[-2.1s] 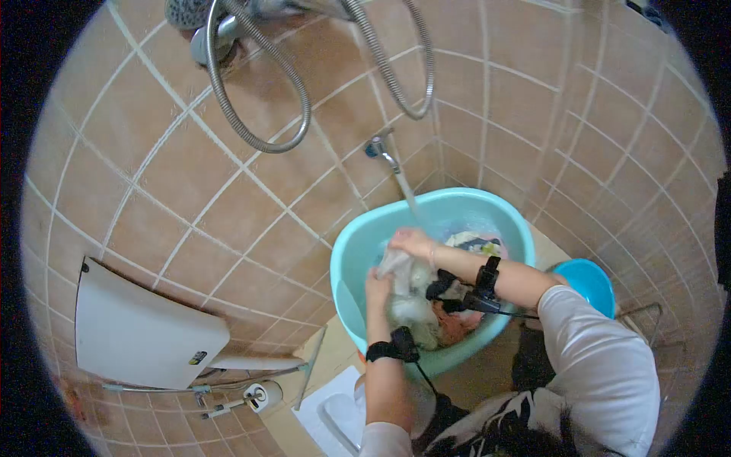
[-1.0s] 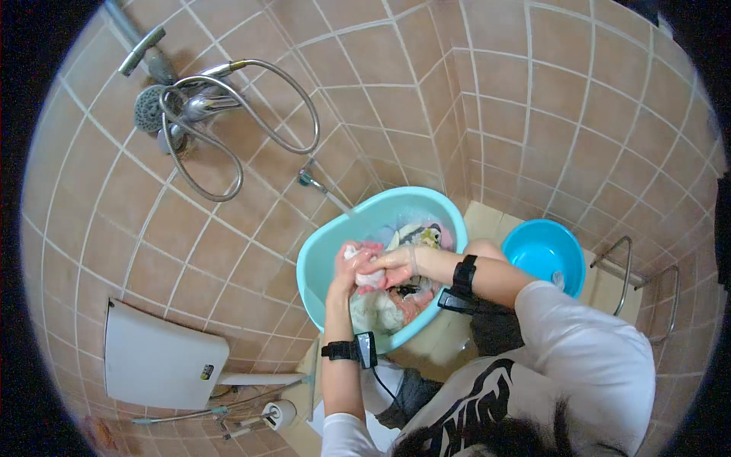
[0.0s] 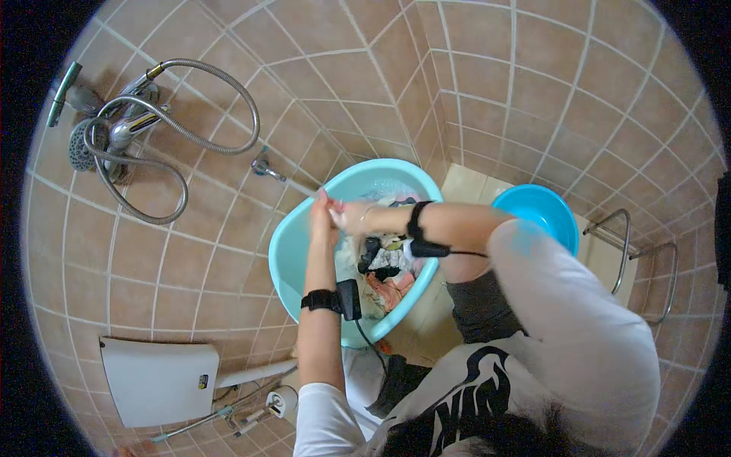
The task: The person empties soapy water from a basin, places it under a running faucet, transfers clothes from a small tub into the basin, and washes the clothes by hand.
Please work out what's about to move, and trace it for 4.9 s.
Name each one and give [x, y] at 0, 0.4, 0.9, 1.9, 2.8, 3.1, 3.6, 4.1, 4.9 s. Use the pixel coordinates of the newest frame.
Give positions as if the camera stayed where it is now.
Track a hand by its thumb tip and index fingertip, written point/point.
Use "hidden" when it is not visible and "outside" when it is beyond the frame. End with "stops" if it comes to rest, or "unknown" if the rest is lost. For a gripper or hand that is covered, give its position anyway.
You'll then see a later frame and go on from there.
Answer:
small white sock: [338, 216] [537, 202] hidden hidden hidden hidden hidden hidden hidden
small black garment: hidden [370, 246] [308, 242] [321, 263] [336, 261] [295, 274] [335, 267] [302, 276] [312, 259]
left hand: [318, 188]/[332, 194] [367, 244]/[360, 247] [268, 217]/[269, 216] [308, 267]/[319, 261] [321, 272]/[332, 268] [287, 270]/[300, 258] [308, 276]/[315, 275] [301, 272]/[312, 260] [293, 266]/[301, 272]
right hand: [338, 222]/[337, 215] [526, 204]/[522, 187] [345, 254]/[345, 237] [317, 254]/[318, 253] [327, 249]/[328, 245] [287, 286]/[292, 278] [340, 256]/[343, 250] [293, 285]/[296, 277] [308, 225]/[308, 224]

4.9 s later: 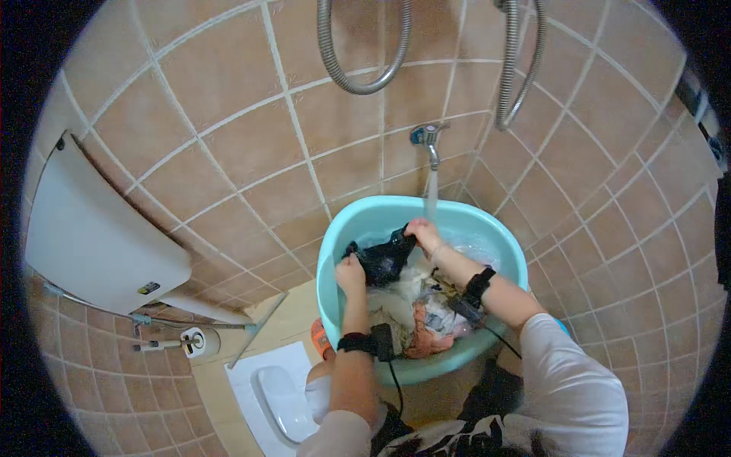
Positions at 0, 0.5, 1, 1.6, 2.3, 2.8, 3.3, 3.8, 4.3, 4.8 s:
small black garment: [383, 259] [405, 279] [408, 300] [408, 310] [386, 255] [363, 257] [375, 255] [373, 260] [364, 257] [382, 262]
left hand: [354, 249]/[354, 260] [343, 219]/[347, 230] [360, 221]/[362, 221] [330, 273]/[330, 273] [381, 278]/[369, 260] [351, 238]/[369, 240] [359, 240]/[369, 239] [356, 250]/[372, 249] [350, 249]/[356, 249] [386, 275]/[361, 256]
right hand: [409, 226]/[409, 225] [433, 271]/[435, 252] [443, 333]/[423, 319] [485, 286]/[478, 283] [395, 272]/[399, 240] [360, 267]/[360, 255] [370, 232]/[378, 235] [367, 247]/[370, 246] [361, 243]/[365, 243] [393, 259]/[393, 259]

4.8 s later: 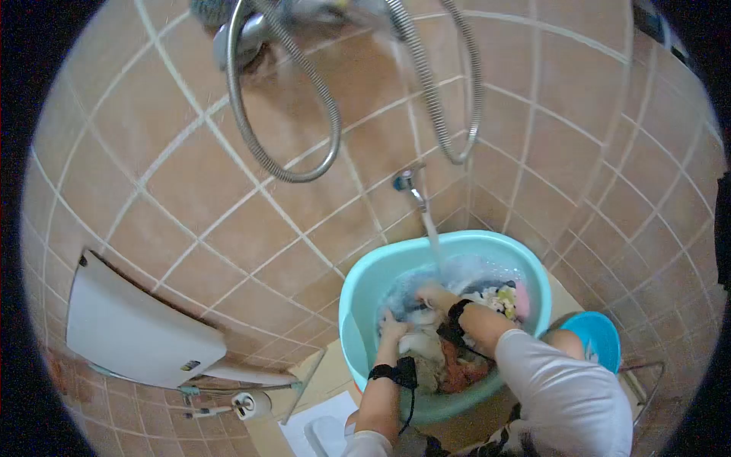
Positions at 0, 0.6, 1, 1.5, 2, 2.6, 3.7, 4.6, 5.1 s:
small black garment: [404, 305] [435, 306] [423, 335] [424, 322] [397, 312] [413, 355] hidden [597, 371] [597, 371]
grey garment with white trim: [493, 286] [493, 286] [493, 286] [493, 286] [493, 286] [493, 286] [493, 286] [491, 298] [516, 258]
floral print garment: [498, 302] [498, 302] [498, 302] [498, 302] [498, 302] [498, 302] [498, 302] [498, 302] [418, 309]
left hand: [410, 317]/[383, 304] [479, 355]/[473, 330] [446, 347]/[451, 342] [485, 342]/[473, 319] [424, 310]/[444, 313] [479, 340]/[471, 347] [451, 315]/[455, 323] [435, 354]/[423, 350] [441, 307]/[427, 285]
right hand: [415, 300]/[415, 299] [474, 308]/[449, 315] [480, 331]/[457, 353] [482, 324]/[448, 345] [445, 347]/[452, 334] [442, 384]/[441, 382] [599, 332]/[594, 322] [529, 293]/[531, 285] [572, 178]/[554, 174]

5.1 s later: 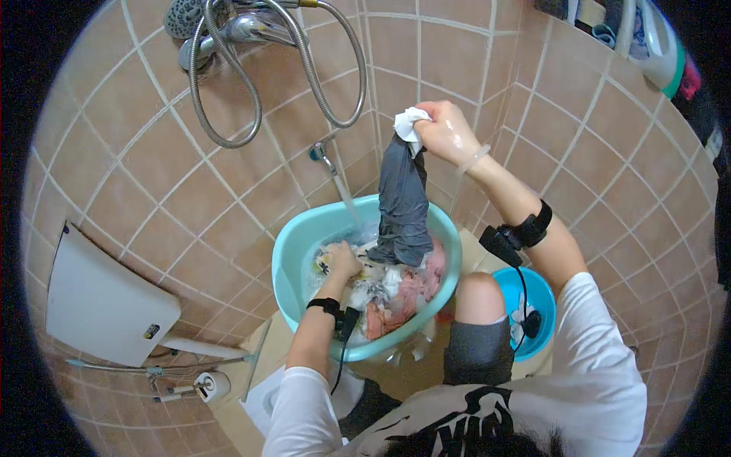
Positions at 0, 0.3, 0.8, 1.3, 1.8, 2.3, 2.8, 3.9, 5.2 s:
grey garment with white trim: [403, 200] [392, 246] [368, 253] [392, 235] [368, 255] [376, 268] [375, 268] [410, 247] [374, 272]
floral print garment: [339, 262] [334, 261] [320, 274] stops
left hand: [358, 257]/[344, 240] [369, 285]/[356, 257] [367, 293]/[356, 295] [366, 231]/[379, 247] [358, 228]/[375, 227] [349, 268]/[348, 270] [358, 257]/[358, 258] [391, 228]/[389, 234] [372, 282]/[371, 259]
right hand: [415, 122]/[405, 122] [400, 237]/[400, 207] [395, 276]/[399, 277] [382, 211]/[382, 206] [357, 224]/[362, 217] [390, 252]/[402, 241] [392, 275]/[392, 273] [445, 240]/[440, 232] [398, 275]/[389, 255]

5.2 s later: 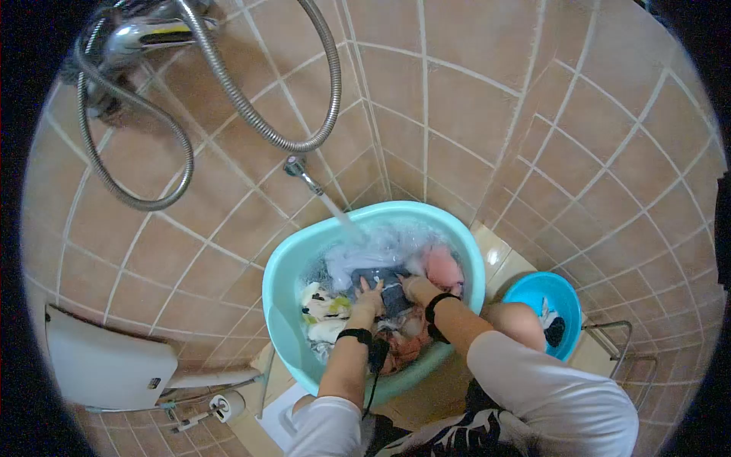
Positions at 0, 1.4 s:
grey garment with white trim: [383, 289] [267, 203]

